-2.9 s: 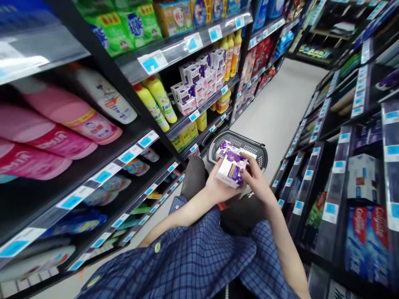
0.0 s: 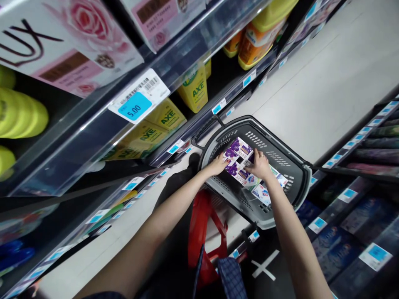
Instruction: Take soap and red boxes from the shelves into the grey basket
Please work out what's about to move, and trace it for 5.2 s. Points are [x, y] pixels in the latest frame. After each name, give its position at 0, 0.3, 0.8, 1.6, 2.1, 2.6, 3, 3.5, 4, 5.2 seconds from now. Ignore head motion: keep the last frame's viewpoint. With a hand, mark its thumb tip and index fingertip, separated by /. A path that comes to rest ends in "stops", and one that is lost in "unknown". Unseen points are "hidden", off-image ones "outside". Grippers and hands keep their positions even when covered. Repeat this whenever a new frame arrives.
left hand: [229, 161]/[226, 152] [230, 171]/[225, 151] [231, 176]/[239, 166] [232, 175]/[239, 162] [234, 172]/[230, 150] unknown
right hand: [245, 167]/[255, 149] [253, 158]/[259, 149] [255, 157]/[254, 154] [255, 156]/[255, 153] [254, 149]/[254, 144] [247, 149]/[248, 145] [262, 139]/[262, 130] unknown

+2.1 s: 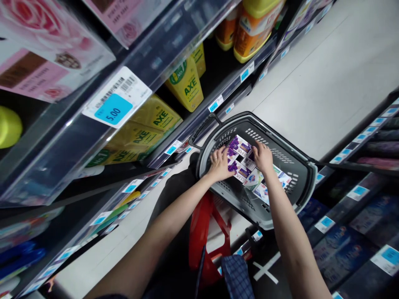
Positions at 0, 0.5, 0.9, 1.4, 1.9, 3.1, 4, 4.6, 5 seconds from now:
purple and white Lux soap box: hidden hidden hidden hidden hidden outside outside [267, 194] [254, 183]
purple and white Lux soap box: hidden hidden hidden hidden hidden outside [188, 229] [196, 218] [194, 218]
right hand: [254, 147]/[255, 141] [247, 147]/[248, 142] [259, 137]/[260, 127] unknown

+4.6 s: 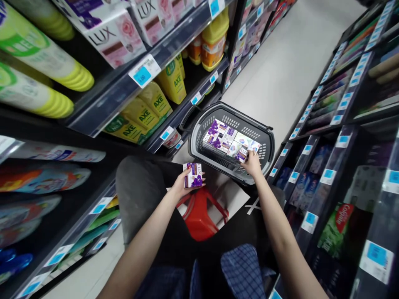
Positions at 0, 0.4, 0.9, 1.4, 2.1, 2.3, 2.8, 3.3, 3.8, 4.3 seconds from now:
purple and white Lux soap box: [243, 154] [234, 151] [234, 150] [236, 150] stops
purple and white Lux soap box: [193, 175] [191, 177] [192, 177] [195, 178] [212, 196] [212, 202] [213, 195] [215, 200] [214, 197] [256, 174]
left hand: [191, 169]/[199, 168] [189, 169]/[198, 169] [190, 170]/[198, 171] [193, 170]/[202, 172] [215, 211]/[212, 185] [215, 218]/[211, 188] [207, 194]/[212, 180] [208, 189]/[214, 185] [217, 200]/[218, 184] [211, 183]/[210, 179]
right hand: [242, 164]/[247, 153] [235, 159]/[237, 148] [235, 159]/[238, 148] [235, 158]/[243, 145] [210, 217]/[216, 186] [210, 220]/[216, 187] [213, 206]/[224, 188] [210, 208]/[225, 191] [212, 208]/[220, 186] [255, 174]/[256, 170]

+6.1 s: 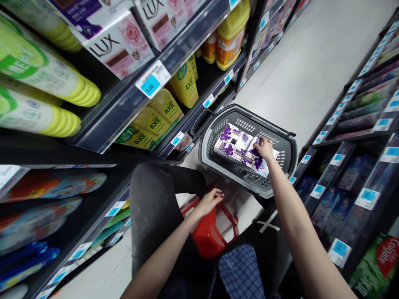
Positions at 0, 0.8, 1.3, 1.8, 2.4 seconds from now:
purple and white Lux soap box: [87, 13] [87, 13] outside [215, 218] [229, 209]
left hand: [221, 197]/[222, 193] [196, 152]/[195, 142] outside [211, 245]/[205, 200] [227, 233]/[225, 201]
right hand: [255, 145]/[259, 137] [286, 202]/[292, 188] unknown

